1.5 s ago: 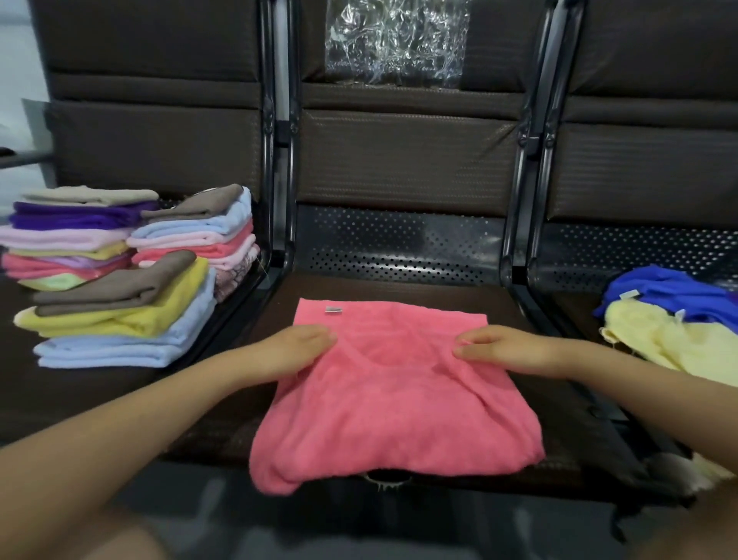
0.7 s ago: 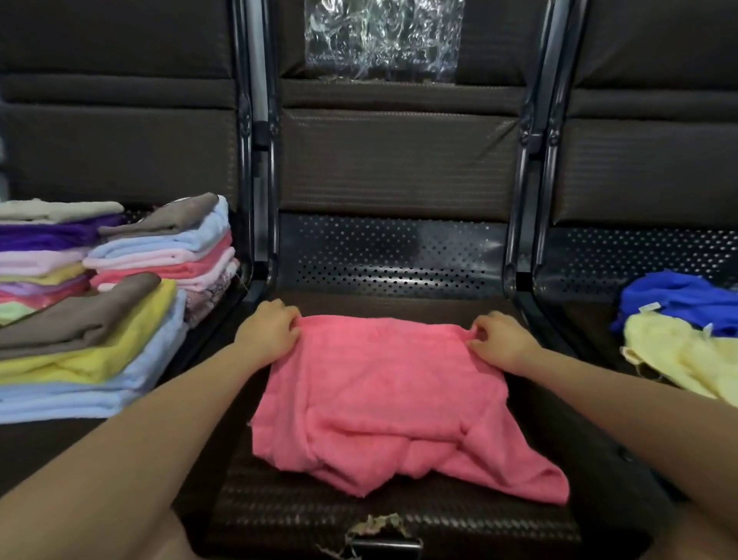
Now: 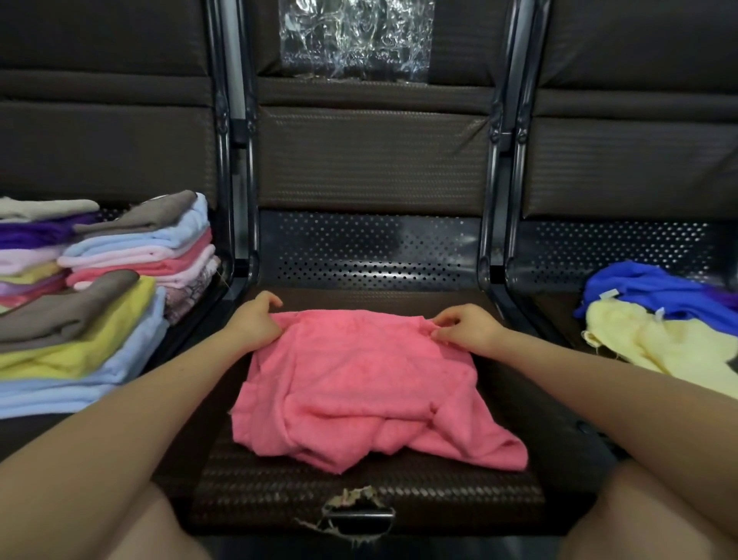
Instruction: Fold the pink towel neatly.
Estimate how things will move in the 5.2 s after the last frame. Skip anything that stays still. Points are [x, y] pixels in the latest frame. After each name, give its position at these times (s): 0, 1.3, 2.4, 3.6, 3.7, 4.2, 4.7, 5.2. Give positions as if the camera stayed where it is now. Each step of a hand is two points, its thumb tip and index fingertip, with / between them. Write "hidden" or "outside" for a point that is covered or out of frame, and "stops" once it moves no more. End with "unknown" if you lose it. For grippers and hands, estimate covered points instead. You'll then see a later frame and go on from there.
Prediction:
pink towel: [367, 387] [392, 268] [375, 404] [364, 348] [366, 346] [362, 352] [365, 346] [372, 334]
left hand: [284, 324]/[280, 308] [192, 88]/[199, 80] [248, 280]/[249, 289] [268, 371]/[261, 335] [247, 360]/[250, 323] [235, 395]/[246, 363] [377, 422]/[366, 405] [361, 379]/[341, 357]
right hand: [431, 335]/[431, 330] [587, 94]/[589, 112] [488, 267]/[498, 278] [358, 395]/[358, 381] [365, 405]/[360, 384] [394, 397]/[396, 369] [407, 388]/[408, 392] [414, 366]/[443, 374]

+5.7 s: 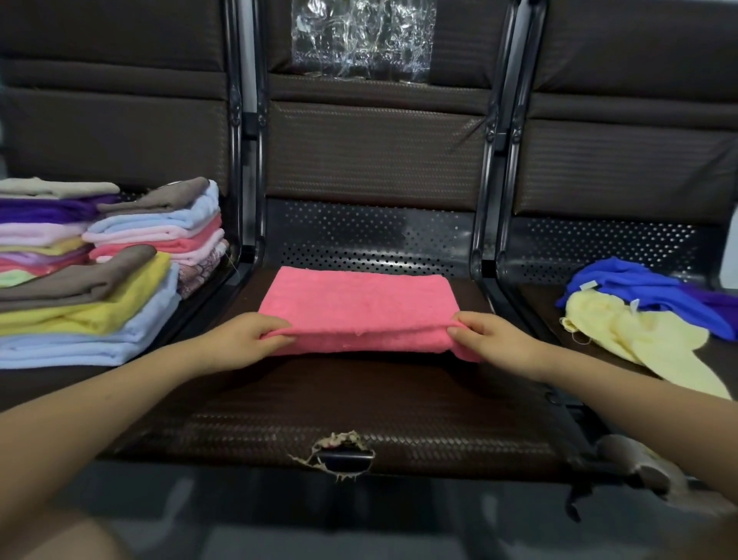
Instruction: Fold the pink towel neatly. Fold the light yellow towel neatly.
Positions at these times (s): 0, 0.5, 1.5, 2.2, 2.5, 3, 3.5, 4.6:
pink towel: [363, 312] [369, 348] [372, 332] [325, 341] [336, 331] [306, 305] [67, 257] [60, 266]
left hand: [299, 338]/[276, 349] [277, 308]/[278, 313] [296, 312]/[283, 301] [258, 308]/[263, 317] [289, 306]/[284, 323] [294, 281]/[290, 288] [32, 240]/[24, 228] [560, 323]/[568, 334]
right hand: [445, 329]/[462, 347] [442, 318]/[443, 329] [444, 329]/[455, 325] [291, 302]/[291, 313] [378, 293]/[380, 303] [323, 288]/[324, 295] [95, 250]/[101, 250] [668, 349]/[699, 355]

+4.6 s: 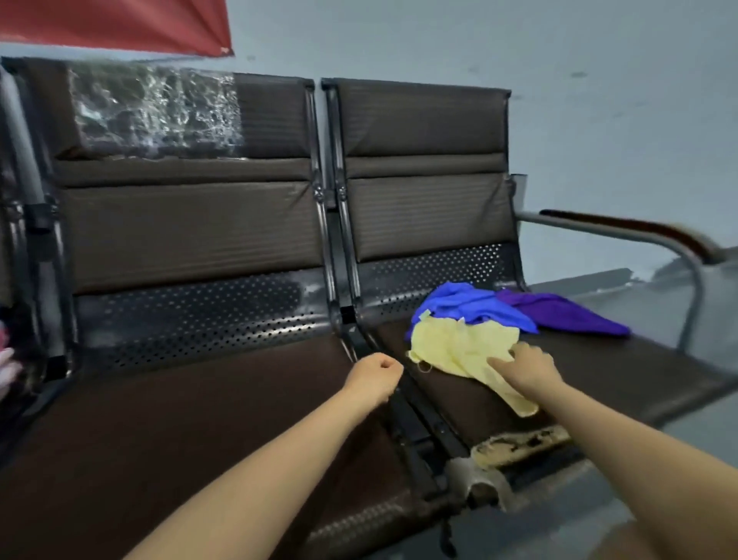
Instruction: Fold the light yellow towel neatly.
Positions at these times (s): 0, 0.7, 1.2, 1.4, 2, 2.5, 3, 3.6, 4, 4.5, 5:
light yellow towel: [470, 350] [471, 307] [477, 250] [510, 227] [583, 275] [435, 99] [170, 396] [184, 477] [177, 475] [186, 480] [206, 480]
left hand: [398, 363]/[406, 372] [389, 298]/[401, 329] [421, 279]/[432, 292] [489, 250]/[463, 238] [539, 188]/[528, 216] outside [95, 289]/[80, 299] [142, 373]/[148, 382] [156, 377]/[164, 399] [104, 388]/[129, 397] [114, 439]/[129, 424]
right hand: [489, 359]/[513, 355] [467, 277]/[446, 279] [504, 176]/[483, 171] [554, 136]/[539, 126] [736, 136]/[716, 126] outside [276, 223]/[257, 236] [259, 355]/[259, 373] [242, 354]/[252, 371] [199, 490]/[207, 493] [199, 427]/[216, 424]

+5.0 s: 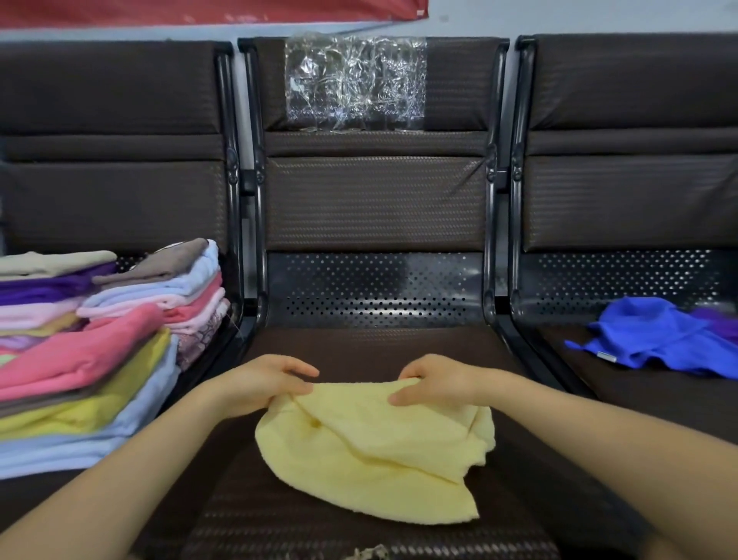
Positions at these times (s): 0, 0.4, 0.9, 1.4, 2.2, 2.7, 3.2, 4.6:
light yellow towel: [378, 445] [392, 411] [384, 381] [376, 404] [365, 404] [377, 403] [388, 385] [382, 395]
left hand: [314, 389]/[322, 378] [299, 296]/[313, 300] [318, 254]/[321, 263] [341, 321]/[313, 313] [259, 383]/[251, 384] [336, 501]/[335, 454] [302, 324]/[306, 330] [297, 387]/[269, 399]
right hand: [385, 397]/[392, 396] [437, 341]/[467, 348] [486, 271]/[487, 271] [478, 353]/[485, 370] [469, 330]/[467, 328] [443, 489]/[426, 459] [459, 318]/[450, 322] [450, 357]/[457, 375]

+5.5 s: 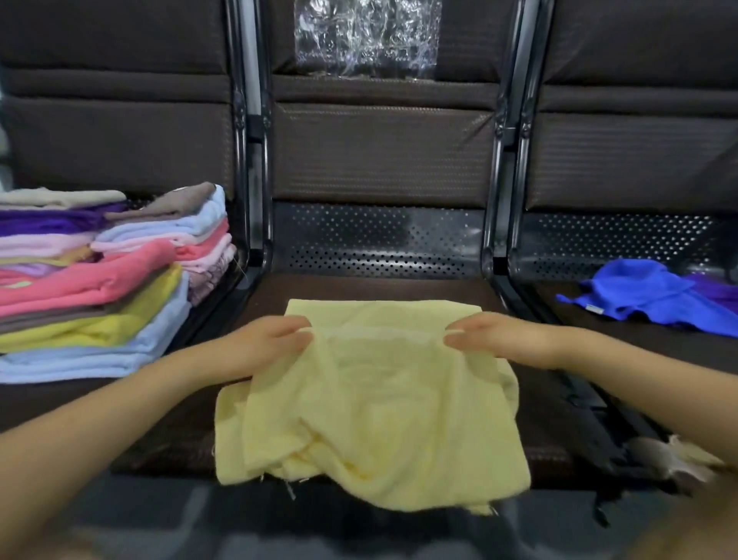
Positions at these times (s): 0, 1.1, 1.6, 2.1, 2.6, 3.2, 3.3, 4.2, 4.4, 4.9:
light yellow towel: [375, 404] [371, 403] [371, 397] [373, 382] [358, 290] [360, 160] [363, 206] [350, 342] [353, 338] [348, 330]
left hand: [313, 333]/[305, 353] [313, 307]/[314, 308] [312, 307]/[321, 300] [302, 264]/[311, 266] [215, 101]/[207, 67] outside outside [275, 260]/[263, 249] [294, 277]/[288, 262] [357, 375]/[356, 351]
right hand: [433, 344]/[444, 362] [452, 315]/[457, 311] [453, 309]/[455, 304] [470, 283]/[473, 288] [528, 105]/[529, 103] outside outside [440, 257]/[453, 243] [450, 264]/[447, 271] [457, 366]/[469, 374]

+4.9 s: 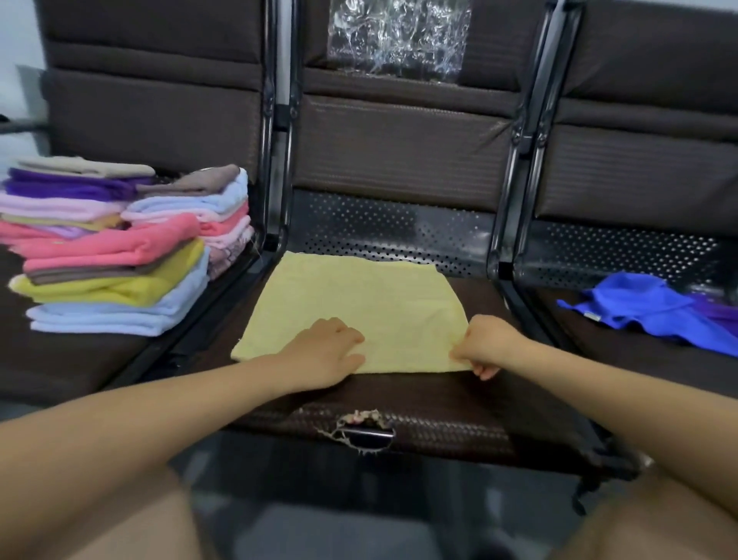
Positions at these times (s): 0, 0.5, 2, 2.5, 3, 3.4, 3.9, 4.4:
light yellow towel: [357, 312] [354, 309] [362, 307] [371, 303] [384, 330] [380, 339] [383, 340] [341, 326]
left hand: [363, 353]/[363, 333] [357, 354]/[358, 336] [375, 364]/[365, 360] [338, 342]/[324, 342] [311, 322]/[297, 340] [297, 277]/[303, 282] [310, 300]/[299, 280] [275, 285]/[276, 294]
right hand: [457, 355]/[468, 363] [475, 308]/[463, 294] [440, 374]/[434, 358] [486, 328]/[475, 337] [484, 329]/[486, 350] [484, 287]/[478, 306] [448, 332]/[476, 324] [377, 270]/[388, 275]

